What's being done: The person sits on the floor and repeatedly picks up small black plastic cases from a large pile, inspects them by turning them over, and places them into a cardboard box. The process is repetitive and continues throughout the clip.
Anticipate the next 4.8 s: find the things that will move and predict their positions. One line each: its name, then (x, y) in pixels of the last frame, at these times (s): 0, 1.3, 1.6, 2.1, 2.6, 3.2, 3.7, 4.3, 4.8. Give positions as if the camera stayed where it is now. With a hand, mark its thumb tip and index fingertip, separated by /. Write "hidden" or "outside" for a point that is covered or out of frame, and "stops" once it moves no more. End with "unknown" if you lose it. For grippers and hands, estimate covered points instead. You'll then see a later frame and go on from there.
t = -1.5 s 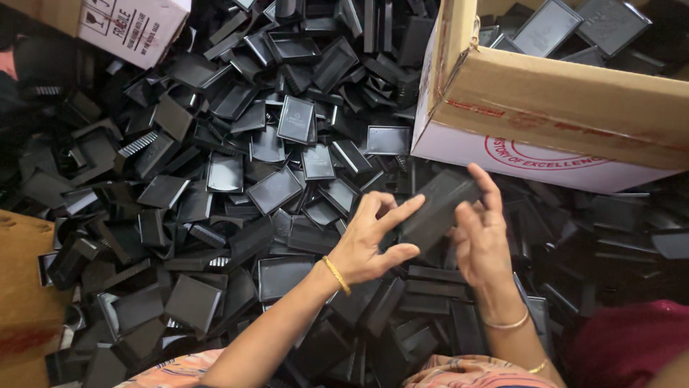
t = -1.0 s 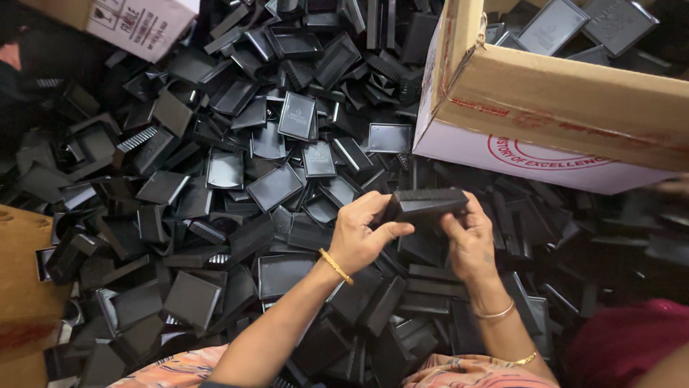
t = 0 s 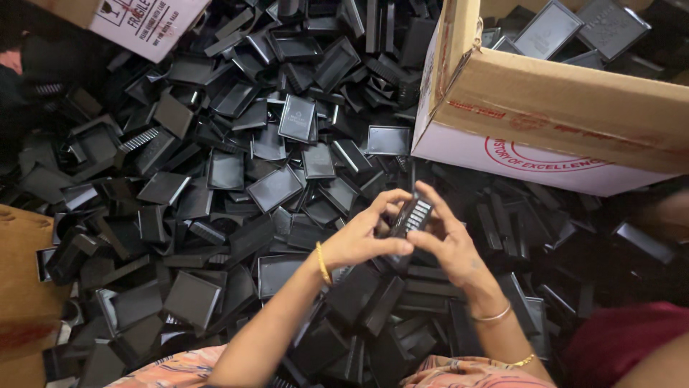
black plastic case: (410, 218) (409, 224) (415, 200) (430, 197) hidden hidden hidden hidden hidden
black ribbed case half: hidden hidden hidden hidden hidden hidden hidden (368, 147) (421, 210)
black plastic case: hidden hidden hidden hidden hidden hidden hidden (445, 197) (442, 212)
left hand: (411, 252)/(409, 202) (406, 260)/(407, 197) (403, 225)/(397, 200) (384, 213)/(383, 180) (317, 141)/(303, 118) (383, 163)/(383, 160) (424, 178)/(420, 151) (356, 177)/(349, 143) (431, 253)/(408, 194)
right hand: (414, 236)/(423, 184) (416, 233)/(421, 184) (438, 210)/(440, 177) (456, 198)/(479, 179) (372, 219)/(382, 194) (368, 267)/(362, 248) (391, 283)/(400, 242) (447, 205)/(463, 176) (436, 207)/(428, 184)

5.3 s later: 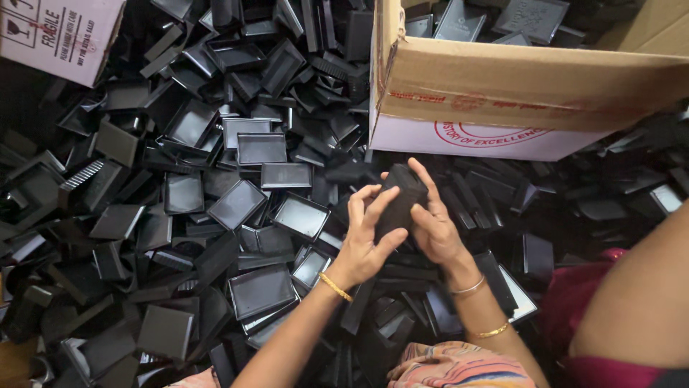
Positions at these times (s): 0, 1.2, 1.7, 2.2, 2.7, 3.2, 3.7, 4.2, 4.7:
black plastic case: (404, 199) (563, 32) hidden hidden hidden hidden hidden hidden hidden
black plastic case: hidden hidden hidden hidden (405, 235) (410, 225) outside hidden hidden
black plastic case: hidden hidden hidden hidden hidden hidden (327, 265) (329, 262) (322, 234)
left hand: (404, 235)/(392, 191) (329, 187)/(328, 170) (281, 215)/(271, 177) (352, 267)/(336, 235) (393, 268)/(390, 224) (391, 248)/(382, 217) (195, 170)/(194, 163) (204, 180)/(195, 168) (335, 259)/(320, 209)
right hand: (413, 209)/(410, 162) (429, 181)/(456, 148) (397, 333)/(376, 306) (384, 291)/(381, 255) (404, 266)/(428, 204) (426, 226)/(429, 193) (388, 159)/(396, 134) (344, 289)/(357, 272) (343, 249)/(340, 194)

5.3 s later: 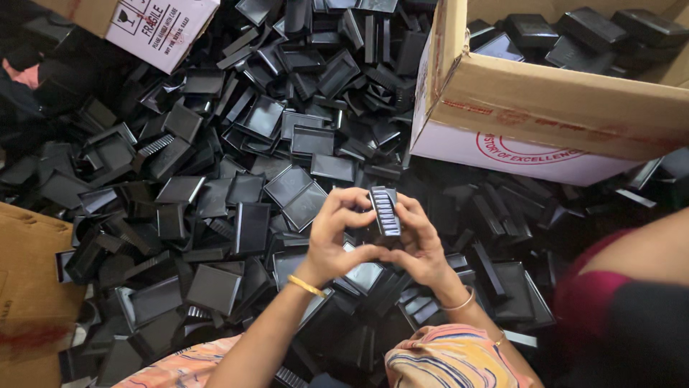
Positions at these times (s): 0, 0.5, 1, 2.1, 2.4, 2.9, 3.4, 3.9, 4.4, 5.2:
black plastic case: (383, 216) (391, 215) (407, 200) hidden hidden hidden hidden hidden hidden hidden
black plastic case: hidden hidden hidden (348, 270) (357, 259) (397, 206) (395, 209) (401, 215) (410, 205) hidden
left hand: (383, 251)/(370, 219) (385, 249)/(380, 215) (391, 230)/(382, 194) (240, 207)/(221, 210) (249, 221)/(224, 208) (370, 210)/(370, 194) (396, 240)/(380, 195) (403, 245)/(395, 201) (381, 224)/(374, 196) (323, 221)/(313, 204)
right hand: (382, 255)/(398, 209) (385, 260)/(406, 205) (422, 206)/(422, 178) (357, 290)/(342, 240) (358, 283)/(345, 248) (421, 198)/(392, 182) (420, 213)/(414, 181) (436, 211)/(439, 177) (446, 194)/(449, 176) (365, 280)/(339, 249)

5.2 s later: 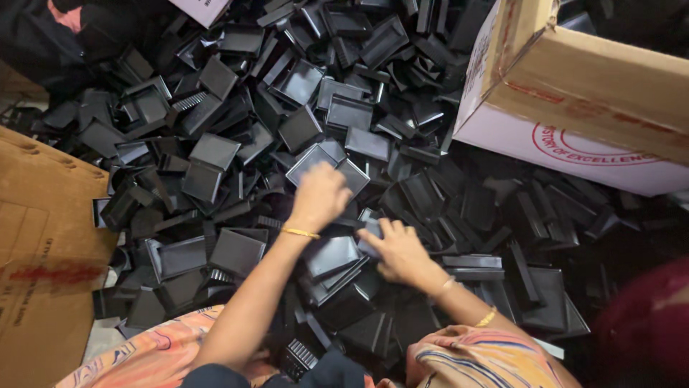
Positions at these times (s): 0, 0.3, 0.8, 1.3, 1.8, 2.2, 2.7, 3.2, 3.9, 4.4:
black plastic case: hidden (419, 201) (441, 203) (425, 218) (443, 215) (431, 204) (421, 213) (438, 196) hidden hidden
left hand: (347, 199)/(339, 181) (353, 194)/(333, 169) (355, 209)/(352, 185) (424, 211)/(419, 187) (453, 252)/(437, 199) (436, 235)/(432, 192) (423, 244)/(423, 197) (420, 224)/(417, 192) (281, 161)/(261, 153) (347, 208)/(338, 194)
right hand: (382, 265)/(360, 229) (411, 224)/(422, 188) (430, 206)/(443, 187) (445, 204)/(432, 174) (443, 199)/(463, 166) (455, 218)/(458, 174) (447, 218)/(447, 176) (466, 204)/(458, 178) (390, 264)/(387, 230) (408, 268)/(396, 245)

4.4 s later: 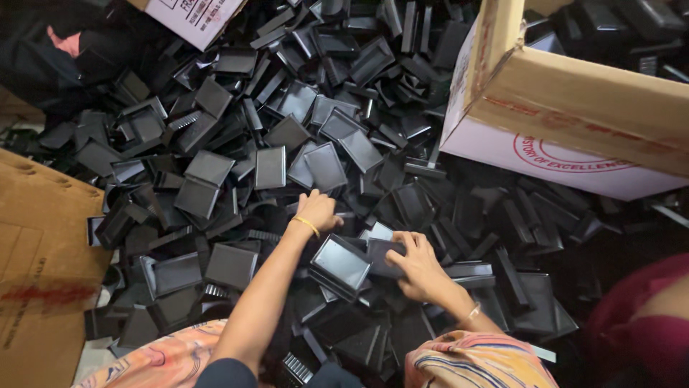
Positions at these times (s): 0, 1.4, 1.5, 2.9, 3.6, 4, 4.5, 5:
black plastic case: (385, 257) (416, 211) (418, 217) hidden hidden hidden hidden hidden
black plastic case: hidden hidden hidden (418, 213) (417, 215) (446, 217) (481, 144) hidden
left hand: (341, 221)/(332, 208) (400, 235)/(395, 206) (397, 234)/(391, 208) (300, 230)/(298, 221) (427, 238)/(416, 198) (439, 262)/(437, 216) (382, 208)/(378, 184) (280, 169)/(256, 158)
right hand: (403, 279)/(390, 256) (438, 225)/(441, 194) (436, 227)/(440, 196) (417, 235)/(432, 187) (446, 209)/(431, 184) (489, 199)/(457, 183) (486, 165)/(515, 144) (343, 236)/(347, 211)

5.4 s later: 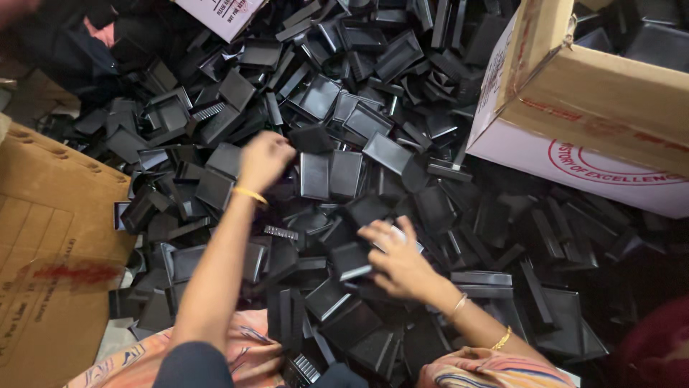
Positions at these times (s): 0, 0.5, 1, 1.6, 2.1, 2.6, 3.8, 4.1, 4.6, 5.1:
black ribbed plastic case: (211, 116) (208, 118) (403, 202) (428, 218) (426, 222) (415, 219) hidden hidden hidden hidden
black plastic case: hidden hidden hidden hidden hidden hidden hidden (406, 238) (499, 192) (510, 236)
left hand: (289, 153)/(281, 142) (245, 145)/(221, 117) (398, 223)/(391, 180) (428, 253)/(423, 195) (423, 252)/(422, 198) (413, 250)/(416, 199) (289, 156)/(291, 153) (241, 130)/(227, 116) (392, 241)/(400, 235) (486, 274)/(497, 230)
right hand: (376, 277)/(379, 264) (373, 296)/(368, 272) (416, 235)/(429, 179) (432, 235)/(439, 185) (433, 234)/(435, 190) (424, 240)/(430, 192) (401, 269)/(407, 247) (403, 263)/(402, 236) (508, 218)/(525, 189) (556, 224)/(537, 204)

